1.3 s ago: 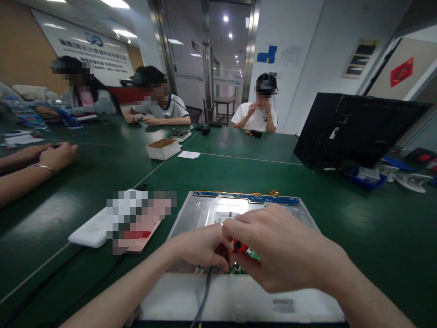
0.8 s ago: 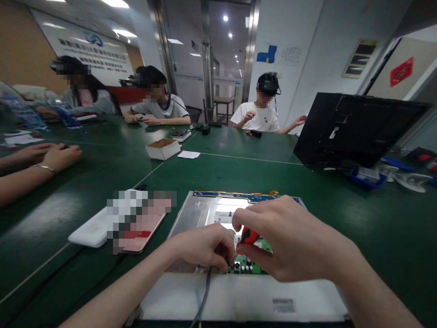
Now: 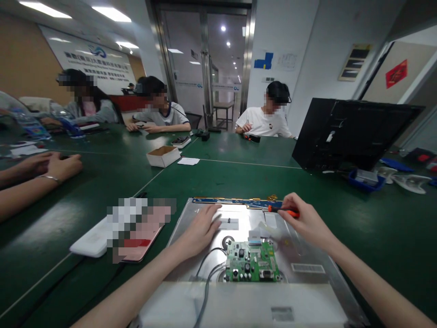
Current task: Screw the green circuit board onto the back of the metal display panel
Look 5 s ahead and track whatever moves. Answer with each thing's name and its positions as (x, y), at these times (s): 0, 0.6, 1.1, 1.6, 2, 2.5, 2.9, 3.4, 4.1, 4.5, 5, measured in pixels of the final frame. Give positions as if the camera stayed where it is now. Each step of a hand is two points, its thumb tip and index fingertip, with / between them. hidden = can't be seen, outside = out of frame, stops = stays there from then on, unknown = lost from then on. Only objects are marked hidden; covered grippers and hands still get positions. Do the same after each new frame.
orange and black screwdriver: (284, 211) (284, 220) (277, 209) (275, 210) (277, 211) (277, 213) (277, 213) (281, 210) (296, 198) (286, 204) (283, 211)
left hand: (219, 221)/(223, 208) (219, 220)/(223, 212) (224, 215)/(226, 215) (225, 211)/(229, 214) (252, 226)/(256, 231) (260, 234)/(261, 236) (260, 237)/(267, 243) (263, 237)/(266, 247) (262, 237)/(264, 245) (259, 238)/(266, 237) (259, 236)/(268, 230)
right hand: (280, 210)/(283, 209) (284, 216)/(285, 218) (277, 206)/(277, 208) (276, 208)/(278, 210) (278, 208)/(279, 210) (278, 210)/(279, 211) (277, 211)/(279, 213) (280, 211)/(285, 208) (288, 198)/(309, 184) (285, 202)/(291, 191) (280, 210)/(283, 194)

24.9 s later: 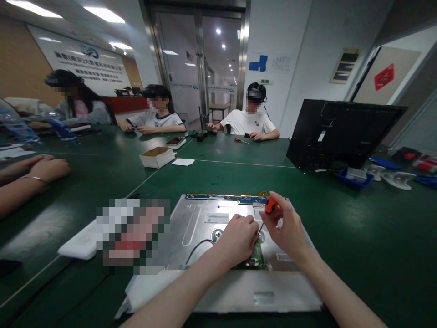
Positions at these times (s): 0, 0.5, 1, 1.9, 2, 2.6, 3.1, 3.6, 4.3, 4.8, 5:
right hand: (265, 212)/(269, 193) (267, 212)/(268, 192) (267, 212)/(266, 193) (258, 201)/(270, 211) (256, 202)/(270, 214) (259, 211)/(266, 206) (267, 216)/(259, 208) (264, 209)/(259, 199) (266, 215)/(256, 207) (264, 212)/(261, 206) (259, 219)/(258, 207)

